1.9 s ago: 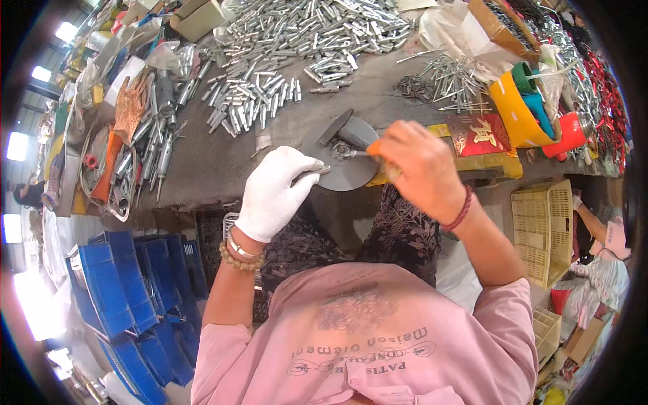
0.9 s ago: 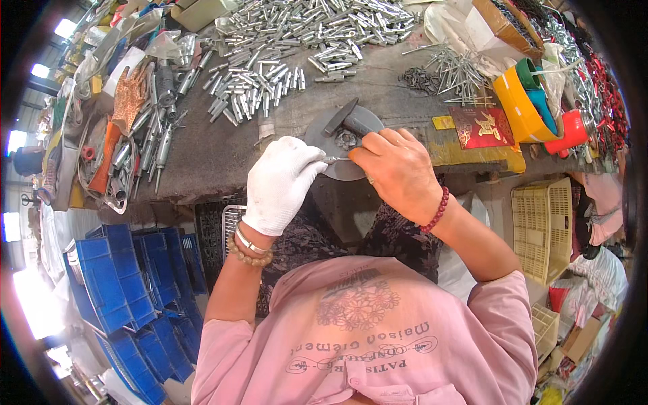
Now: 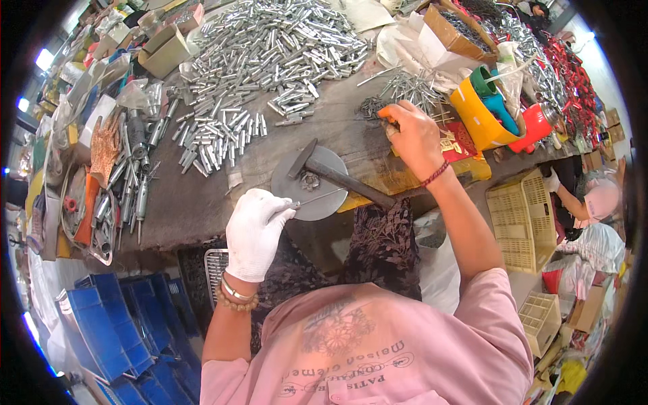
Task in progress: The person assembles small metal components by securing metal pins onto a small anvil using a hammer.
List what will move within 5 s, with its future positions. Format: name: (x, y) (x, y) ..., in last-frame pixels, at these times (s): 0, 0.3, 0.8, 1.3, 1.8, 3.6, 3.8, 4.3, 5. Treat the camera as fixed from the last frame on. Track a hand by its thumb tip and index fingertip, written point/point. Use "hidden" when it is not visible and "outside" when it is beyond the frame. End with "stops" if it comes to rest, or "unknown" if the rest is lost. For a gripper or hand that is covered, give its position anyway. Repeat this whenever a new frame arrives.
silver metal cylinder: (291, 207) (290, 207) (297, 203) (295, 202) (296, 202) (295, 202) (299, 215) (296, 194) (224, 266)
thin metal pin: (321, 196) (321, 196) (310, 199) hidden hidden hidden (323, 215) (315, 217) (250, 281)
left hand: (288, 214)/(285, 205) (288, 215)/(284, 207) (291, 213)/(288, 202) (293, 213)/(288, 201) (294, 212)/(289, 200) (295, 210)/(290, 203) (297, 221)/(294, 211) (288, 214)/(276, 185) (232, 271)/(215, 264)
right hand: (387, 129)/(382, 118) (380, 122)/(375, 115) (323, 192)/(312, 186) (320, 196)/(305, 191) (320, 197)/(307, 192) (357, 180)/(334, 160) (344, 225)/(341, 212) (331, 241)/(331, 223) (323, 263)/(300, 244)

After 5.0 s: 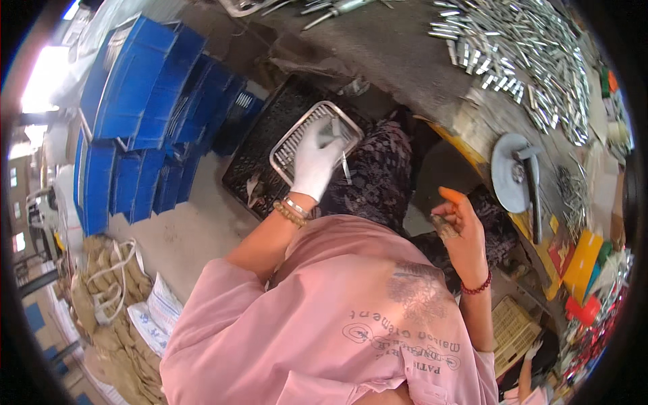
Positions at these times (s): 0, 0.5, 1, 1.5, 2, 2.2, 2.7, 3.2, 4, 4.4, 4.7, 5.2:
silver metal cylinder: (337, 132) (281, 157) hidden hidden hidden hidden hidden hidden hidden hidden hidden hidden
silver metal cylinder: hidden hidden hidden hidden (450, 50) (482, 154) (486, 148) (489, 160) (490, 166) (490, 167) stops
thin metal pin: hidden hidden hidden hidden hidden hidden (556, 193) (534, 205) (503, 179) (500, 177) (496, 175) (503, 188)
left hand: (341, 143)/(327, 121) (289, 159)/(277, 154) (288, 86)/(286, 84) (437, 67)/(437, 40) (463, 93)/(463, 75) (485, 165)/(483, 154) (481, 156)/(486, 148) (480, 163)/(489, 153) (480, 166)/(492, 158) (480, 168)/(492, 158) (479, 166)/(491, 159) (474, 167)/(491, 160)
right hand: (437, 225)/(441, 193) (428, 229)/(424, 200) (425, 225)/(426, 203) (450, 242)/(457, 219) (566, 215)/(572, 202) (556, 225)/(557, 214) (550, 216)/(560, 209) (540, 213)/(546, 203) (509, 199)/(510, 192) (506, 197)/(506, 193) (502, 195)/(502, 189) (550, 190)/(554, 181)

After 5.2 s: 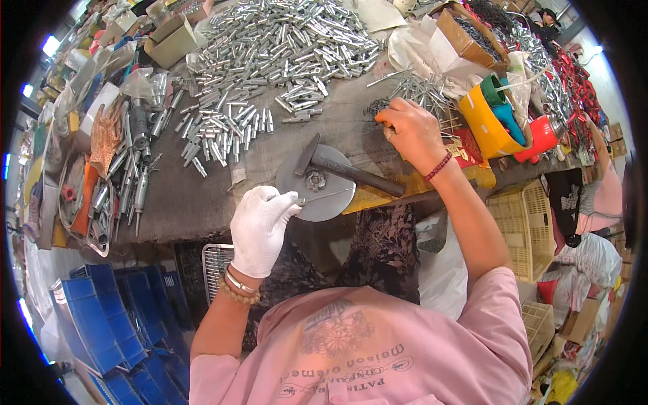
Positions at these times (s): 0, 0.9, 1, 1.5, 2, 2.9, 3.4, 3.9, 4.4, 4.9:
silver metal cylinder: (298, 202) (301, 198) (301, 198) (301, 198) (301, 199) (301, 199) (283, 215) (224, 304) hidden hidden
thin metal pin: (328, 195) hidden hidden hidden (331, 195) (322, 222) (301, 245) hidden hidden hidden
left hand: (292, 210)/(292, 195) (297, 210)/(295, 194) (297, 210)/(296, 194) (298, 209)/(296, 195) (295, 208)/(295, 192) (293, 210)/(287, 184) (288, 232)/(265, 203) (228, 302)/(220, 302) (222, 301)/(215, 303) (214, 163)/(195, 147)
right hand: (388, 129)/(382, 120) (325, 195)/(316, 189) (326, 195)/(317, 189) (319, 195)/(308, 188) (371, 200)/(349, 170) (340, 241)/(338, 223) (317, 268)/(307, 251) (326, 266)/(304, 249) (320, 279)/(300, 264) (306, 275)/(292, 261)

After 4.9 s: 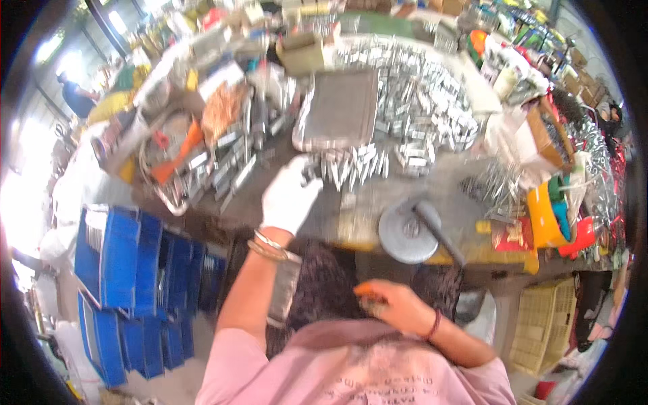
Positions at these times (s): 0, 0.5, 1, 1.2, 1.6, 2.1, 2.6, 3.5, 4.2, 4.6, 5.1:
steel tray filled with assembled parts: (282, 288) (282, 288) (282, 288) (282, 288) (282, 288) (282, 288) (282, 288) (278, 295) (275, 290) (395, 131) (402, 59)
silver metal cylinder: hidden (351, 203) (390, 239) (389, 242) (389, 240) (406, 235) (389, 236) (393, 240) stops
left hand: (321, 186)/(306, 165) (355, 213)/(355, 199) (388, 245)/(390, 237) (388, 250)/(390, 240) (389, 246)/(392, 237) (396, 243)/(394, 236) (374, 246)/(369, 235) (248, 316)/(249, 306) (190, 283)/(202, 262) (313, 102)/(330, 93) (355, 38)/(354, 37)
right hand: (366, 307)/(358, 292) (380, 305)/(374, 288) (489, 224)/(485, 217) (481, 226)/(478, 219) (485, 220)/(483, 217) (435, 246)/(425, 239) (419, 249)/(407, 231) (297, 258)/(288, 260) (352, 262)/(334, 241) (467, 131)/(452, 115) (447, 58)/(439, 51)

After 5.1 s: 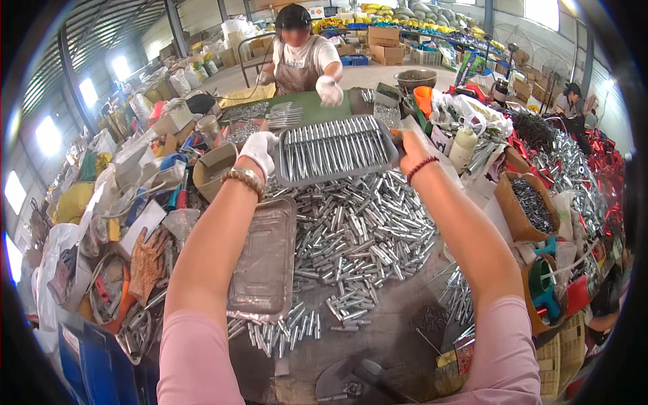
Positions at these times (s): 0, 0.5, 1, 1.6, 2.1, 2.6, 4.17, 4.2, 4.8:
steel tray filled with assembled parts: (336, 149) (339, 147) (338, 145) (342, 144) (337, 143) (331, 148) (265, 273) (265, 273) hidden
empty steel tray: (261, 258) (261, 258) (261, 258) (261, 258) (261, 258) (246, 273) outside stops
left hand: (277, 135)/(277, 134) (284, 132)/(283, 126) (292, 137)/(292, 133) (296, 150)/(287, 144) (263, 155)/(260, 150) (231, 256)/(223, 240) outside outside (268, 402)/(264, 396)
right hand: (391, 133)/(381, 125) (388, 131)/(386, 130) (385, 133)/(383, 135) (390, 134)/(394, 127) (351, 167)/(341, 147) (339, 183)/(326, 153) outside outside outside

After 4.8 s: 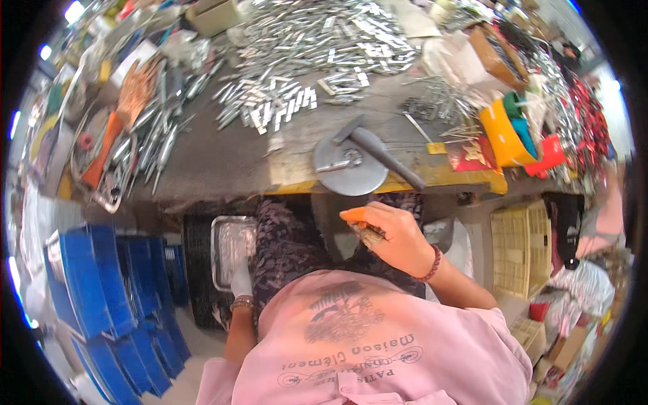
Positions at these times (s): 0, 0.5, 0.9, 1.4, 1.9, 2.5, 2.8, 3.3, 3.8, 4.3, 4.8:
empty steel tray: (235, 253) (239, 234) stops
thin metal pin: (418, 128) (408, 125) (364, 163) (348, 177) (344, 177) (359, 179) (360, 177) (360, 178) (362, 175) (345, 177) (349, 177)
left hand: (250, 262)/(245, 258) (213, 240)/(213, 241) (327, 177)/(325, 162) (321, 183)/(325, 170) stops
right hand: (363, 233)/(348, 216) (415, 137)/(417, 124) (386, 182)/(381, 168) (372, 190)/(361, 177) (366, 188)/(354, 179) (413, 126)/(409, 116) (403, 122)/(402, 115) (411, 118)/(406, 106) (381, 132)/(377, 125) (354, 175)/(346, 168) (359, 175)/(352, 156)

